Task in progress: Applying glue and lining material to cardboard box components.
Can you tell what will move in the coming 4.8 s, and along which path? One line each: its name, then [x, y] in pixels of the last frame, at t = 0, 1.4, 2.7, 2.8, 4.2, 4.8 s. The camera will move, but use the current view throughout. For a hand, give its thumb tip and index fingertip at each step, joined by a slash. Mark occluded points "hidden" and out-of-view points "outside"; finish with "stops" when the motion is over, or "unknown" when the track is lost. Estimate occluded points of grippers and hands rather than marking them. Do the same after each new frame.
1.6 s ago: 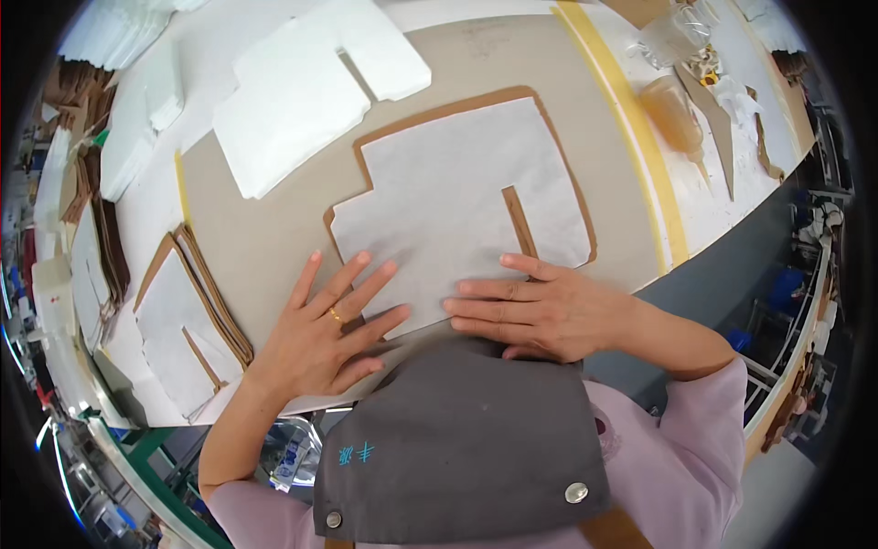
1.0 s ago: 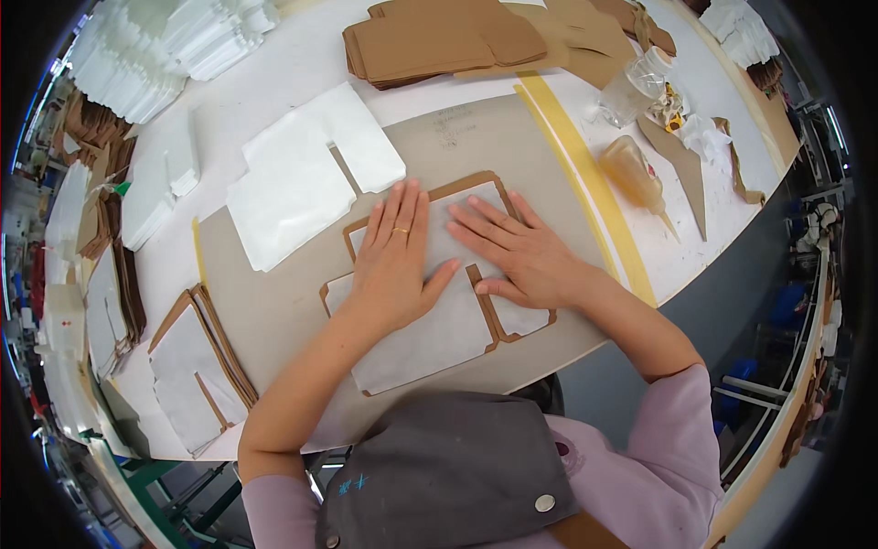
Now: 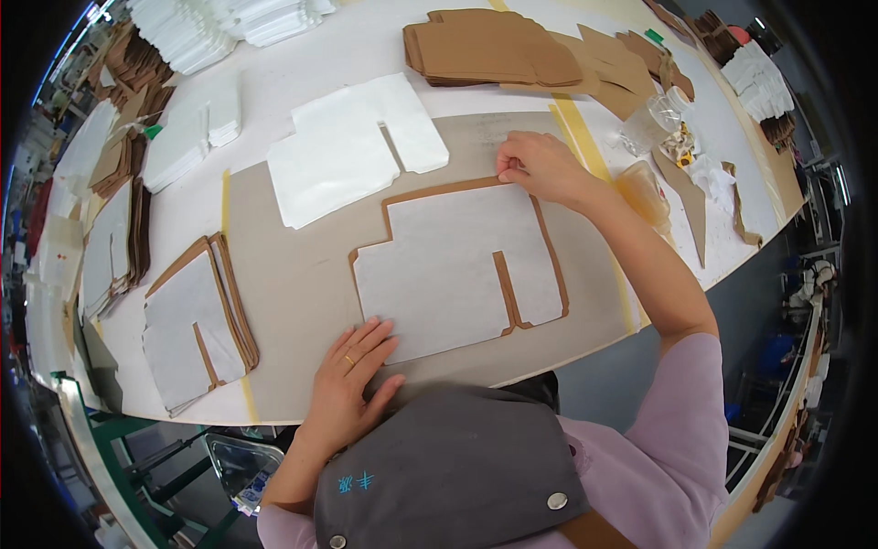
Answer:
brown panel with white lining: [453, 268] [242, 303] [183, 327] stops
amber glue squeeze bottle: [645, 199] [645, 199] [643, 199] [641, 199] [633, 225] [518, 292]
left hand: [401, 382]/[395, 339] [186, 364]/[193, 357] [221, 310]/[223, 316] [244, 298]/[245, 304] [339, 265]/[340, 245] [441, 271]/[468, 260]
right hand: [508, 176]/[509, 170] [277, 156]/[272, 147] [649, 187]/[656, 183] [646, 191]/[653, 191] [631, 222]/[633, 205] [526, 306]/[569, 257]

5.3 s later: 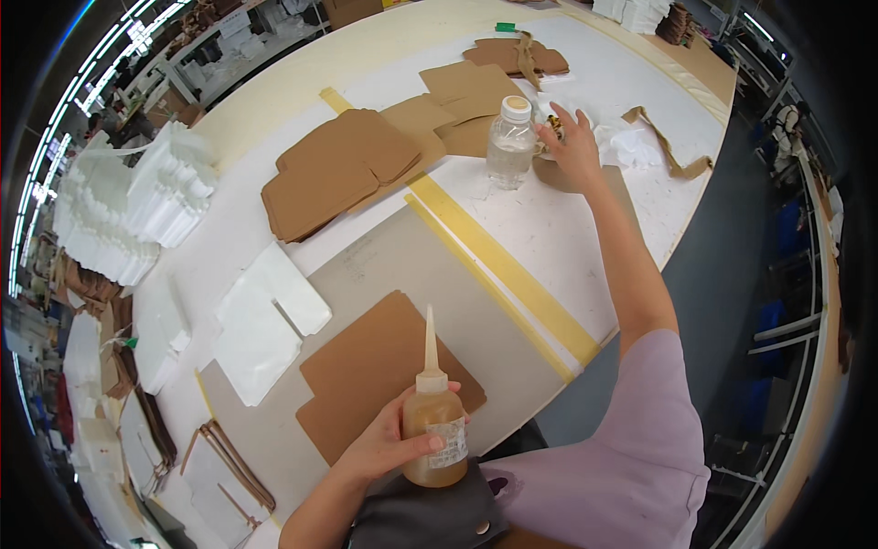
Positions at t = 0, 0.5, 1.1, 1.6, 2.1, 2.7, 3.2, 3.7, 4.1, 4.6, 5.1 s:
amber glue squeeze bottle: [434, 432] [479, 406] [539, 438] [487, 462] [504, 339] [504, 288] [503, 292] [502, 291] [438, 328] [373, 338] [350, 374]
yellow and brown patterned rag: [554, 128] [551, 254] [470, 297] [594, 153] stops
left hand: [444, 442]/[451, 384] [480, 421]/[468, 369] [484, 428]/[466, 375] [393, 364]/[435, 364] [306, 449]/[325, 402] [266, 424]/[269, 399] [265, 427]/[272, 403] [267, 428]/[272, 404] [265, 429]/[272, 404] [263, 427]/[267, 400] [253, 422]/[256, 398]
right hand: [540, 131]/[557, 110] [576, 250]/[560, 218] [509, 282]/[499, 264] [487, 314]/[478, 277] [506, 355]/[512, 295] [504, 301]/[519, 268] [499, 301]/[518, 271] [496, 300]/[516, 272] [438, 343]/[457, 300] [382, 358]/[393, 307] [366, 390]/[371, 337]

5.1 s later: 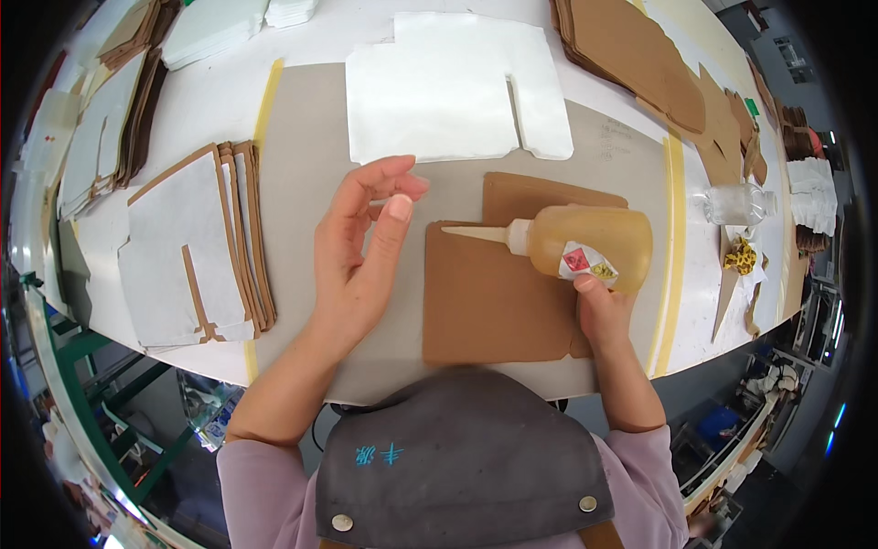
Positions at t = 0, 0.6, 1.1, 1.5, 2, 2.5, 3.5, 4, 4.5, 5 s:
amber glue squeeze bottle: [586, 247] [609, 289] [710, 199] [703, 222] [678, 347] [689, 264] [667, 306] [602, 378] [715, 266] [715, 273]
left hand: [399, 197]/[412, 161] [407, 166]/[402, 142] [374, 166]/[372, 149] [371, 163]/[368, 145] [373, 160]/[370, 142] [376, 169]/[373, 150] [386, 172]/[385, 154] [415, 183]/[410, 163] [433, 203]/[430, 179] [357, 159]/[354, 137]
right hand: [575, 273]/[592, 219] [629, 313]/[617, 252] [719, 199]/[707, 182] [705, 220]/[692, 201] [676, 363]/[685, 330] [680, 279]/[684, 244] [664, 318]/[671, 286] [587, 403]/[614, 341] [700, 279]/[710, 257] [438, 182]/[437, 145]

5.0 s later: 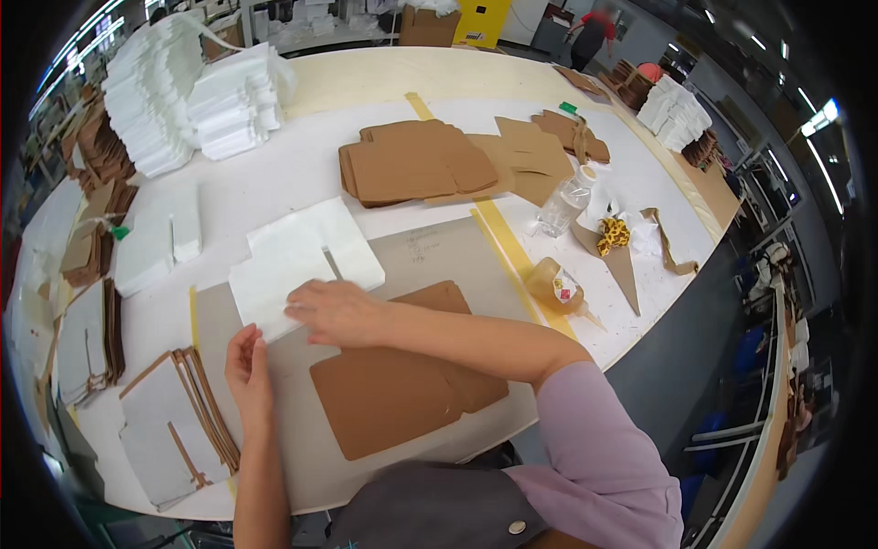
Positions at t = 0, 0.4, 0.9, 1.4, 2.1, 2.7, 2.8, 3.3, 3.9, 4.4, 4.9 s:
white notched lining sheet: [302, 261] [305, 267] [309, 267] [306, 253] [311, 274] [313, 265] [314, 264] [313, 260] [321, 273] [386, 341] [392, 349]
left hand: [259, 341]/[254, 327] [257, 295]/[220, 251] [271, 309]/[272, 295] [247, 246]/[245, 265] [266, 327]/[270, 322] [270, 307]/[243, 304] [271, 311]/[246, 318] [255, 305]/[240, 320] [269, 322]/[253, 305] [325, 389]/[332, 369] [341, 391]/[340, 374]
right hand: [317, 338]/[305, 313] [304, 254]/[308, 259] [394, 269]/[372, 254] [351, 209]/[360, 212] [402, 262]/[401, 263] [376, 251]/[388, 242] [379, 252]/[390, 248] [376, 253]/[391, 257] [407, 258]/[410, 251] [477, 319]/[462, 298] [475, 332]/[457, 307]

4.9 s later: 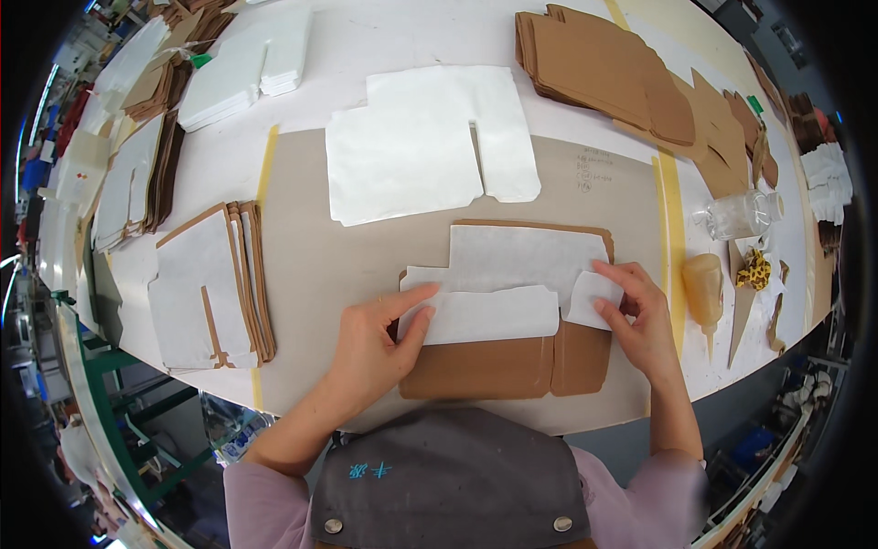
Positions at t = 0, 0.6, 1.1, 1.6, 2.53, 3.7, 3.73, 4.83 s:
white notched lining sheet: [505, 281] [515, 284] [510, 288] [503, 286] [517, 285] [553, 301] [553, 303] [498, 301]
left hand: [426, 312]/[433, 290] [419, 316]/[424, 292] [422, 320]/[427, 293] [418, 319]/[422, 291] [492, 312]/[487, 260] [557, 282]/[591, 259] [558, 284]/[591, 260] [460, 363]/[453, 308]
right hand: [602, 305]/[598, 267] [594, 309]/[591, 273] [601, 304]/[597, 269] [598, 305]/[595, 267] [594, 309]/[594, 273] [585, 384]/[577, 370] [583, 385]/[576, 370] [527, 369]/[521, 324]

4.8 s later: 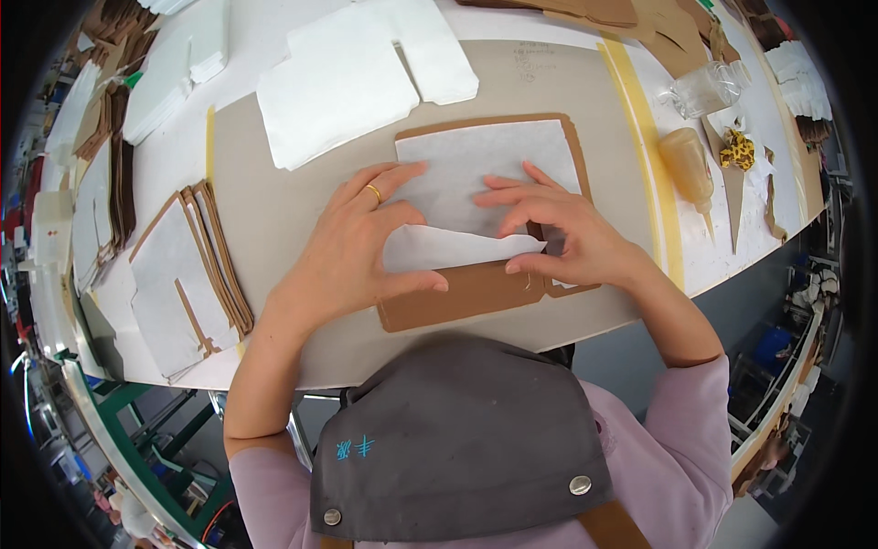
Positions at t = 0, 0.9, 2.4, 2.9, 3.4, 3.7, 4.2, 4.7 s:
white notched lining sheet: [460, 206] [471, 222] [490, 209] [490, 214] [479, 246] [482, 182] [494, 184] [499, 225]
left hand: [437, 282]/[414, 225] [391, 337]/[420, 308] [561, 280]/[573, 273] [572, 252]/[576, 249] [568, 195]/[568, 194] [540, 252]/[559, 214] [507, 266]/[550, 258] [504, 233]/[546, 206]
right hand: [511, 274]/[492, 226] [521, 347]/[499, 322] [605, 292]/[601, 281] [597, 292]/[596, 280] [587, 234]/[593, 207] [595, 234]/[595, 225] [592, 276]/[591, 267] [556, 336]/[552, 264]

